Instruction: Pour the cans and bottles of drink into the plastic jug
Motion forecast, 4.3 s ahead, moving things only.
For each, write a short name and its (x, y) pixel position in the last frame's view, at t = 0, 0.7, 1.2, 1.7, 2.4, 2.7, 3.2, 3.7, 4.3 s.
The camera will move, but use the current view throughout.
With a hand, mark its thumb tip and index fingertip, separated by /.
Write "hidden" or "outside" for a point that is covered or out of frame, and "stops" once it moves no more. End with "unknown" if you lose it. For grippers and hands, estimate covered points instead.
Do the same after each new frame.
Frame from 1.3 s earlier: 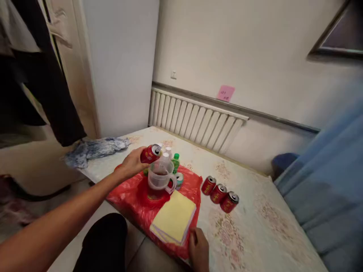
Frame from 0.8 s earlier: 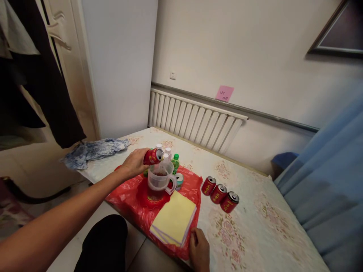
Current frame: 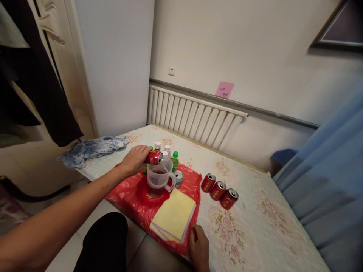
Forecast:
red drink can: (154, 157) (154, 157) (153, 156) (165, 172) (199, 232) (205, 242) (228, 232) (244, 218) (245, 207)
left hand: (148, 160)/(153, 151) (147, 162)/(153, 152) (151, 168)/(151, 153) (165, 181)/(167, 168) (194, 253)/(201, 224) (199, 268)/(209, 235) (186, 210)/(187, 206) (180, 208)/(182, 204) (180, 208)/(182, 204)
right hand: (194, 231)/(189, 230) (193, 231)/(190, 231) (194, 230)/(189, 230) (194, 230)/(191, 231) (197, 248)/(198, 226) (202, 261)/(202, 236) (227, 239)/(230, 228) (242, 220)/(246, 217) (242, 209)/(246, 205)

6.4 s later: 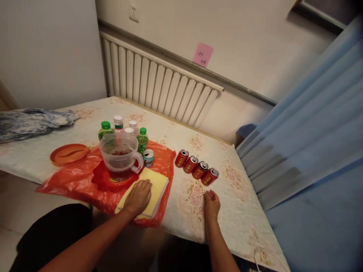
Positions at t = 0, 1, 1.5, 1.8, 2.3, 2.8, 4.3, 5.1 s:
green drink can: (148, 158) (148, 158) (152, 158) (160, 167) (155, 182) (152, 183) (148, 199) (133, 169)
clear plastic jug: (120, 156) (120, 156) (120, 156) (120, 156) (120, 156) (120, 156) (118, 149) (153, 155)
left hand: (149, 189)/(152, 186) (149, 190)/(154, 190) (148, 188)/(153, 185) (153, 188)/(152, 173) (153, 191)/(153, 175) (151, 192)/(152, 176) (136, 215)/(147, 193) (126, 180)/(132, 163)
right hand: (207, 193)/(209, 190) (153, 166)/(159, 157) (146, 158)/(155, 148) (153, 169)/(163, 154) (147, 188)/(155, 166) (145, 191)/(153, 168) (134, 145)/(139, 154) (172, 140)/(180, 151)

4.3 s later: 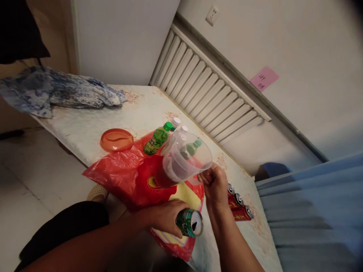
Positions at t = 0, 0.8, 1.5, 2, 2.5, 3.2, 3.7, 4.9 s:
green drink can: (189, 222) (180, 181) (177, 175) stops
clear plastic jug: (185, 159) (229, 185) (213, 202) (211, 200) (209, 199) stops
left hand: (180, 240)/(190, 214) (176, 193)/(182, 174) (172, 186)/(178, 172) stops
right hand: (210, 164)/(212, 177) (264, 180)/(273, 199) (239, 191)/(246, 208) (233, 187)/(240, 203) (229, 183)/(241, 198) (225, 182)/(239, 196) (224, 181)/(238, 194) (222, 181)/(235, 193)

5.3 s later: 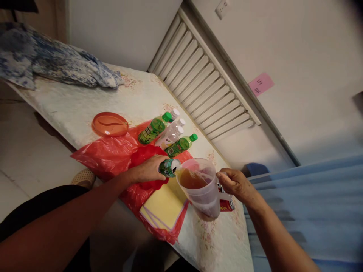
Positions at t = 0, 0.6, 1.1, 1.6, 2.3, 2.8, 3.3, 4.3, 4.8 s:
green drink can: (170, 168) (169, 167) (169, 168) (169, 169) (169, 169) (169, 169) (169, 169) (157, 140) (149, 135)
clear plastic jug: (200, 189) (200, 189) (200, 189) (200, 190) (200, 190) (199, 190) (197, 188) (185, 156) (170, 153)
left hand: (164, 176)/(170, 162) (164, 177)/(171, 163) (164, 178)/(170, 163) (164, 178)/(170, 165) (164, 178)/(170, 167) (164, 178)/(170, 165) (164, 177)/(171, 164) (159, 149)/(155, 133) (152, 144)/(145, 127)
right hand: (215, 173)/(225, 184) (214, 173)/(225, 185) (214, 173)/(225, 185) (213, 173)/(225, 185) (213, 174)/(225, 185) (213, 174)/(223, 186) (215, 176)/(222, 189) (212, 161)/(213, 174) (190, 163)/(191, 174)

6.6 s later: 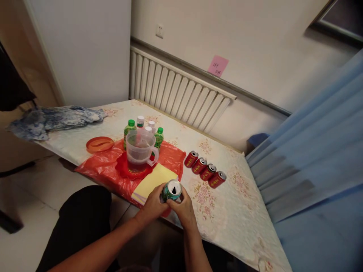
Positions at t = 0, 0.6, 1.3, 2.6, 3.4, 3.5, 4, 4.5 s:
green drink can: (171, 191) (206, 196) (226, 196) (226, 190) stops
left hand: (170, 202)/(171, 184) (166, 182)/(165, 179) stops
right hand: (169, 200)/(174, 183) (203, 198)/(208, 190) (225, 196)/(228, 193) (220, 194)/(225, 191) stops

